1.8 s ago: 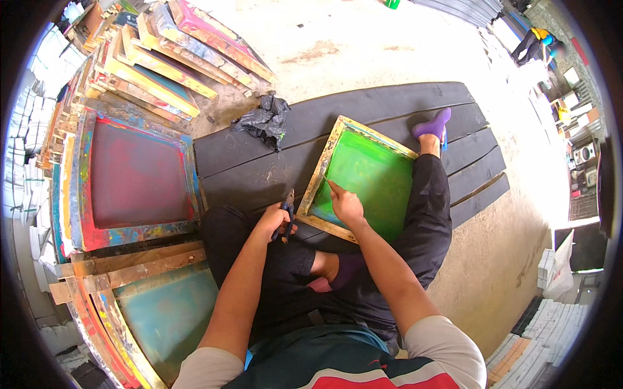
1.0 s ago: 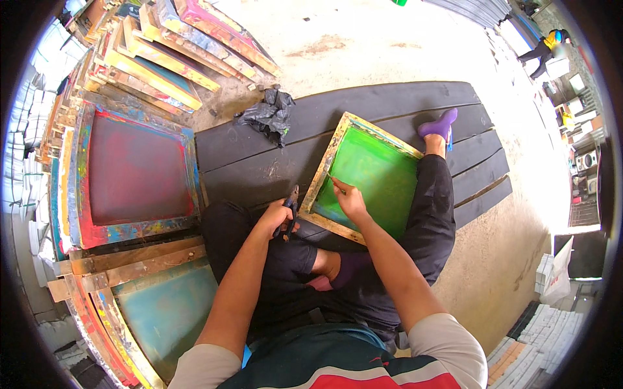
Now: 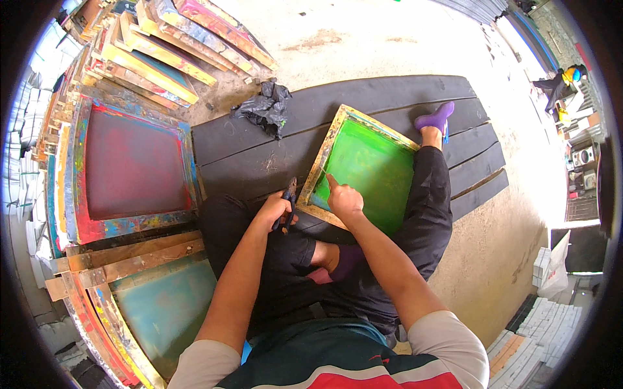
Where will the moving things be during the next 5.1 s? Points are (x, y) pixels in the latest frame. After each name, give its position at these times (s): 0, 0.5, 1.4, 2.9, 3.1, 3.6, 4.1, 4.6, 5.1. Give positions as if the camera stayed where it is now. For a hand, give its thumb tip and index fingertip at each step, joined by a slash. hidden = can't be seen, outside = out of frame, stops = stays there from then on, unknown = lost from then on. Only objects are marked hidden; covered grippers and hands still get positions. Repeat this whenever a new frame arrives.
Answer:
red-handled screwdriver: (329, 177) (330, 175) (329, 178) (326, 184) (328, 184) (324, 185) stops
right hand: (333, 191)/(331, 177) (333, 186)/(331, 173) (333, 179)/(329, 176) (330, 185)/(325, 183) (329, 186)/(326, 180) (329, 198)/(327, 184) (326, 193)/(325, 185) (327, 189)/(323, 184) (326, 203)/(325, 192)

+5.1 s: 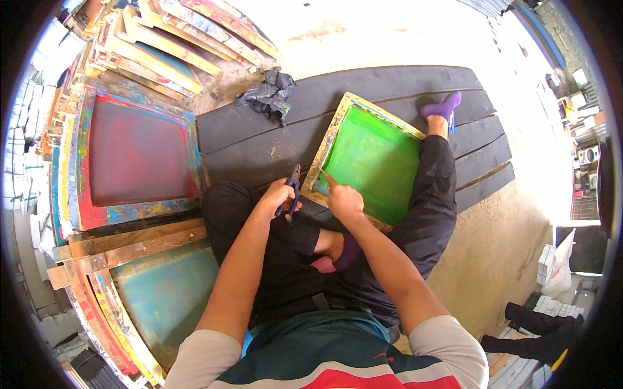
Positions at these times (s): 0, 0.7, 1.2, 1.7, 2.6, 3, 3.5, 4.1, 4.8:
red-handled screwdriver: (326, 176) (324, 175) (328, 179) (325, 180) (325, 186) (326, 183) (324, 185) (324, 184) (322, 190)

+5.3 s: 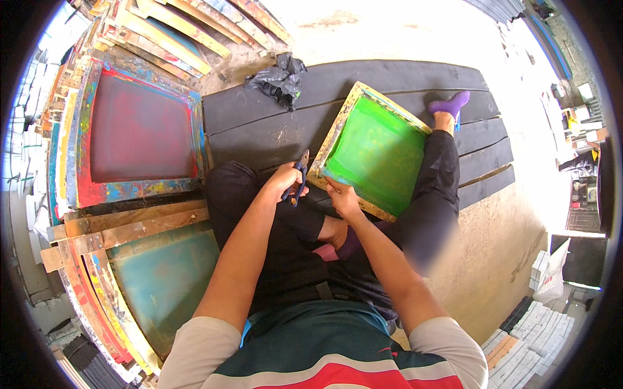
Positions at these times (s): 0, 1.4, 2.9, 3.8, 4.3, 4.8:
red-handled screwdriver: (328, 182) (327, 189) (321, 187) (319, 187) (314, 183) (321, 184)
right hand: (329, 187)/(329, 174) (326, 191)/(325, 180) (320, 204)/(322, 188) (318, 203)/(321, 190) (307, 194)/(314, 186) (315, 196)/(320, 182)

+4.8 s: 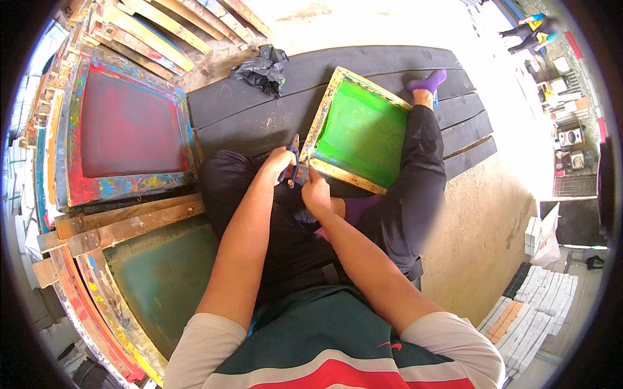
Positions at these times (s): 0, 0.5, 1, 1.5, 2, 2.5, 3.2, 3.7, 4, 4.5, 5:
wooden frame with green screen: (360, 130) (360, 130) (360, 130) (360, 130) (360, 130) (360, 130) (360, 130) (360, 130) (360, 130) (361, 129) (375, 139)
red-handled screwdriver: (310, 166) (309, 171) (312, 174) (317, 169) (314, 170) (317, 165) (317, 165) (316, 164) (325, 164) (335, 155) (355, 150)
right hand: (306, 179)/(309, 165) (311, 176)/(311, 166) (315, 173)/(311, 166) (318, 175)/(315, 166) (316, 165)/(309, 165) (326, 175)/(320, 166) (324, 171)/(314, 164) (321, 163)/(312, 161) (327, 166)/(320, 159) (331, 166)/(337, 155) (352, 157)/(357, 155)

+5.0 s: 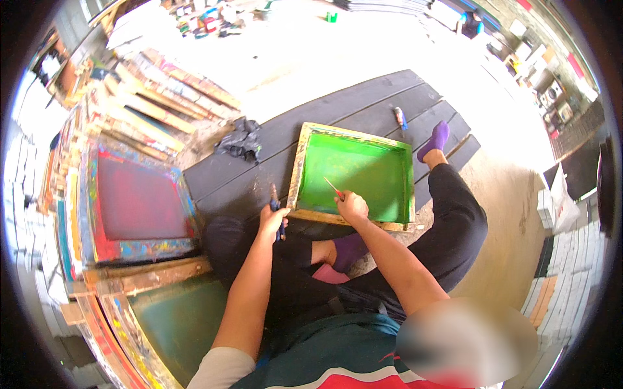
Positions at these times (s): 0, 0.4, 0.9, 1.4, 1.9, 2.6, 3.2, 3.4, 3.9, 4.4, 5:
wooden frame with green screen: (353, 177) (351, 180) (348, 182) (351, 183) (347, 183) (346, 173) (335, 162) (340, 160) (342, 164) (345, 160) (345, 155)
blue-handled pliers: (275, 206) (278, 188) (281, 176) (284, 182) (283, 184) (283, 191) (281, 199) (300, 207) (301, 213) (317, 196) (329, 201)
red-handled screwdriver: (338, 193) (382, 182) (401, 184) (408, 178) (403, 180) (412, 159) (390, 135) (388, 123) (379, 135) (389, 179) (394, 161)
left hand: (286, 209)/(280, 208) (291, 197)/(273, 188) (292, 189)/(276, 175) (294, 194)/(279, 178) (293, 195)/(278, 179) (296, 201)/(277, 188) (300, 205)/(276, 197) (319, 210)/(295, 204) (316, 218)/(299, 211) (311, 206)/(316, 188) (327, 212)/(326, 193)
right hand: (336, 199)/(341, 196) (385, 185)/(393, 180) (400, 189)/(407, 191) (408, 185)/(413, 187) (407, 187)/(407, 190) (408, 164)/(412, 163) (387, 140)/(391, 138) (386, 128)/(390, 123) (380, 140)/(384, 132) (380, 182)/(393, 182) (386, 165)/(394, 159)

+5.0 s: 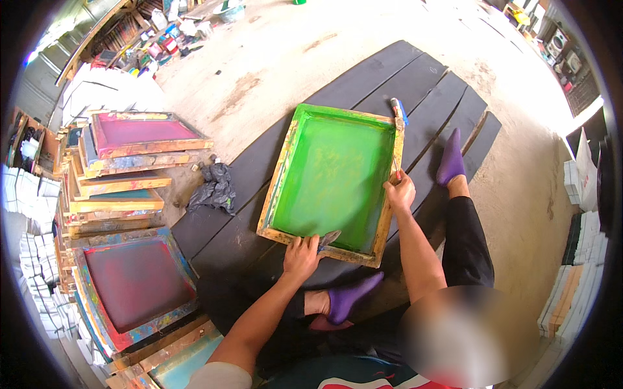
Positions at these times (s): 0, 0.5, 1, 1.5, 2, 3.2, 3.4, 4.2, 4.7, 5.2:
wooden frame with green screen: (335, 181) (329, 179) (329, 179) (333, 181) (335, 174) (338, 160) stops
blue-handled pliers: (320, 244) (309, 240) (299, 248) (385, 221) (396, 201) (385, 250) (387, 247) (390, 246) (385, 247) (393, 241)
red-handled screwdriver: (398, 176) (349, 216) (326, 227) (304, 237) (310, 229) (314, 217) stops
left hand: (321, 256)/(316, 237) (302, 235)/(317, 235) (290, 242)/(307, 243) (319, 257)/(312, 233) (322, 245)/(314, 231) (328, 230)/(323, 209) stops
right hand: (388, 184)/(398, 172) (347, 220)/(350, 207) (304, 258)/(302, 258) (369, 237)/(376, 234) (383, 214)/(389, 211) (379, 253)/(378, 254) (380, 250)/(379, 252) (382, 246)/(383, 254) (379, 245)/(375, 253) (391, 248)/(398, 249)

